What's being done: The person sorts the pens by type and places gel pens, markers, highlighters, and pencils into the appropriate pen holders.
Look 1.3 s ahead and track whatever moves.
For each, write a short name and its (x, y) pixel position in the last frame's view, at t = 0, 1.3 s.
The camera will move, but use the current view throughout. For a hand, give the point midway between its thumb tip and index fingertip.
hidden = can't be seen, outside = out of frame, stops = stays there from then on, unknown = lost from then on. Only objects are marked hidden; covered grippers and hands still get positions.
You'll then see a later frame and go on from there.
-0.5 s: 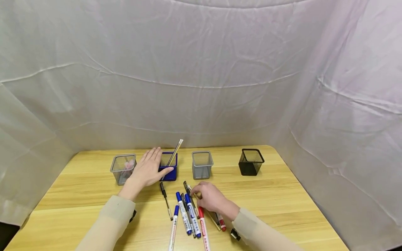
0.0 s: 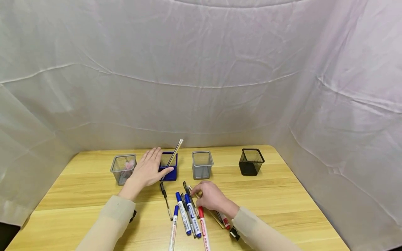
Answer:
wooden pencil with white tip: (207, 208) (205, 193)
right hand: (196, 201) (198, 176)

